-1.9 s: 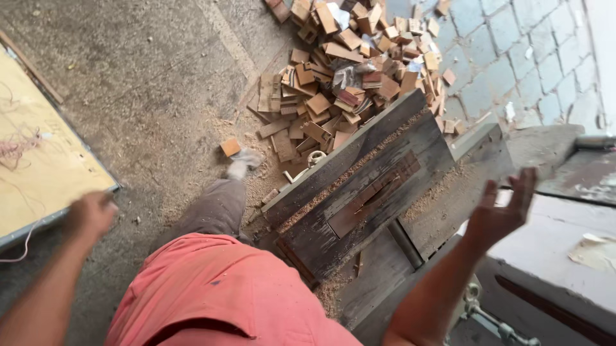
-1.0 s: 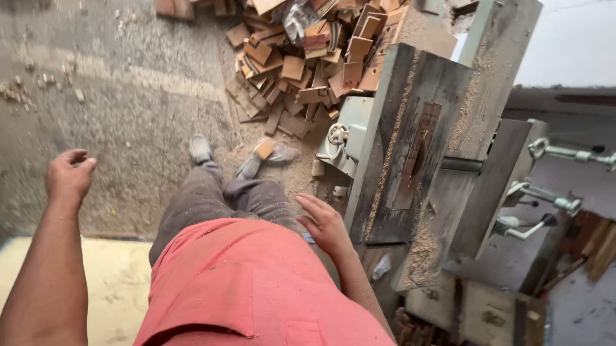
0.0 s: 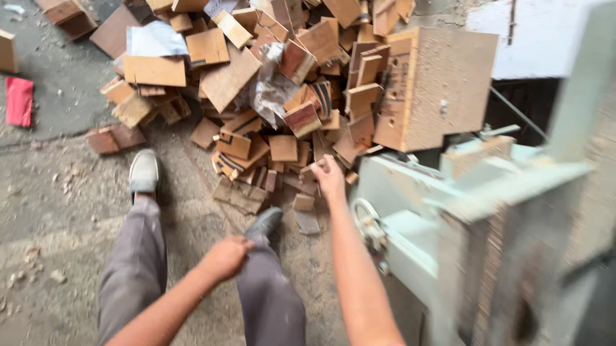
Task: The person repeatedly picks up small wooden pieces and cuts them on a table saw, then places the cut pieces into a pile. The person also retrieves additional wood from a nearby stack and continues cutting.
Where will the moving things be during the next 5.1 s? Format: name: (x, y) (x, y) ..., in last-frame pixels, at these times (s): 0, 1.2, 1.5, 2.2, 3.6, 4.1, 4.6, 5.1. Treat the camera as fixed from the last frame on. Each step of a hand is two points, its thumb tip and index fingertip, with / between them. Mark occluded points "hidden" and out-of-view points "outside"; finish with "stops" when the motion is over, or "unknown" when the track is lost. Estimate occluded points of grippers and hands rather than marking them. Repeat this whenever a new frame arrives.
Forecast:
orange-brown plywood board: (230, 78) (215, 91) (199, 109) (228, 180) (234, 266) outside outside (459, 335)
left hand: (251, 251)/(263, 237) (242, 245)/(244, 227) (240, 235)/(241, 221) (221, 195)/(221, 193) (198, 213)/(219, 211) outside outside (410, 334)/(398, 325)
right hand: (307, 158)/(320, 146) (222, 101)/(243, 67) (208, 109)/(217, 101) (249, 142)/(249, 135) (286, 279)/(288, 272) outside outside (475, 335)/(485, 318)

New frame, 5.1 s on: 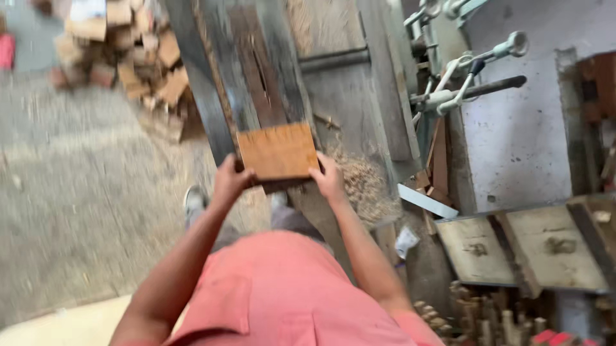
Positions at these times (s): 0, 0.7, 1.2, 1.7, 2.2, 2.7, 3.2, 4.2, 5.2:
orange-brown plywood board: (278, 152) (266, 126) (267, 121) (268, 123) (262, 109) (256, 86) (246, 56) hidden hidden
cut half of plywood board: hidden hidden hidden hidden hidden hidden (223, 52) outside (258, 152)
cut half of plywood board: hidden hidden hidden hidden hidden hidden (267, 57) (277, 32) (309, 165)
left hand: (254, 171)/(243, 164) (248, 158)/(241, 132) (249, 152)/(243, 126) (250, 154)/(243, 128) (246, 138)/(239, 113) (241, 115)/(234, 89) (228, 85)/(220, 56) (173, 21)/(166, 24) (238, 152)/(237, 148)
right hand: (309, 167)/(313, 148) (299, 150)/(296, 129) (300, 145)/(298, 124) (301, 148)/(299, 128) (298, 132)/(294, 114) (294, 109)/(288, 90) (288, 81)/(281, 60) (270, 16)/outside (323, 164)/(325, 161)

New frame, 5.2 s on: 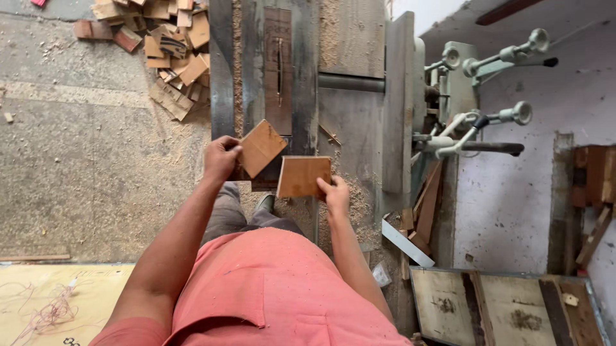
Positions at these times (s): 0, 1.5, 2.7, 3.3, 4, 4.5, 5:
cut half of plywood board: (261, 148) (212, 137) (212, 137) (235, 145) (279, 130) (279, 95) (277, 49)
cut half of plywood board: (304, 177) (279, 111) outside stops
left hand: (241, 145)/(241, 141) (254, 125)/(256, 126) outside (220, 165)/(218, 156) (253, 147)/(255, 145) (253, 116)/(254, 113) (254, 78)/(252, 74)
right hand: (318, 177)/(321, 176) (294, 131)/(298, 115) outside (275, 164)/(276, 142) (295, 154)/(298, 139) (297, 121)/(299, 107) (298, 76)/(299, 63)

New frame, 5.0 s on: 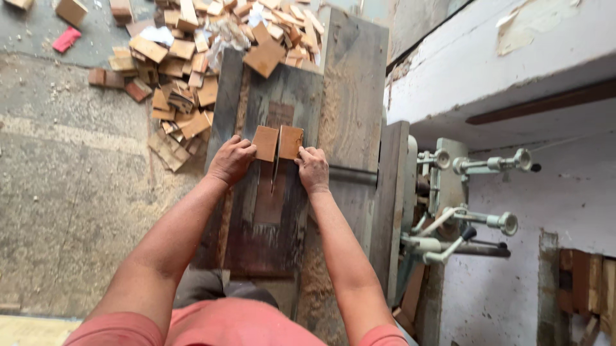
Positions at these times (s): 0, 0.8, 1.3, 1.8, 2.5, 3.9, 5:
left hand: (253, 157)/(251, 154) (142, 103)/(144, 86) (196, 243)/(206, 230) (180, 309)/(193, 292) outside (464, 249)/(476, 231) (459, 247)/(457, 241)
right hand: (296, 158)/(298, 147) (356, 126)/(365, 107) (308, 256)/(307, 247) outside outside outside (557, 333)/(581, 339)

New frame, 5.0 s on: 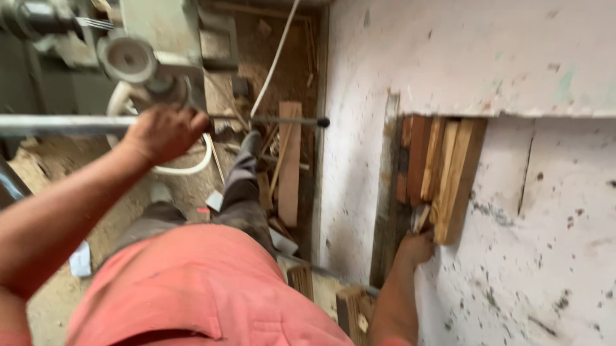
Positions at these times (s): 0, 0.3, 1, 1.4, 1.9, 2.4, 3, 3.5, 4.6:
reddish-brown wooden strip: (422, 219) (425, 218) (262, 279) (210, 276) outside outside outside outside outside
left hand: (199, 130)/(194, 119) (202, 121)/(207, 108) (188, 288)/(204, 257) (159, 291)/(175, 259) (96, 331)/(127, 303) outside/(27, 340) outside outside outside
right hand: (410, 226)/(437, 229) (416, 230)/(425, 237) (260, 280)/(264, 277) (187, 298)/(189, 291) outside outside outside outside unknown

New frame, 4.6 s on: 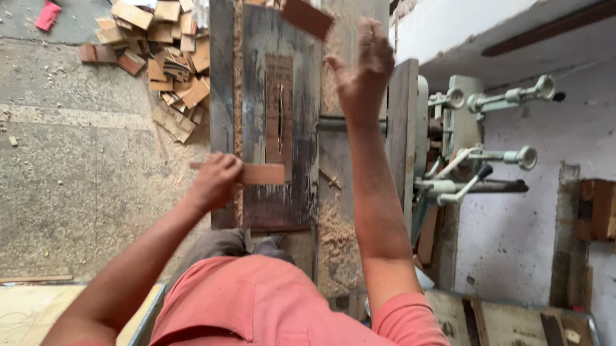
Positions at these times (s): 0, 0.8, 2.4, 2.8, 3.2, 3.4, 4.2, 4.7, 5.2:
reddish-brown wooden strip: (248, 173) (273, 152) hidden hidden hidden hidden hidden hidden hidden
metal-edged plywood crate panel: (510, 322) (510, 322) (510, 322) (510, 322) (510, 322) (510, 322) (499, 320) (482, 334) (483, 336)
left hand: (241, 185)/(241, 163) (260, 165)/(255, 137) unknown
right hand: (328, 65)/(357, 41) (299, 159)/(302, 141) outside outside outside outside outside outside outside

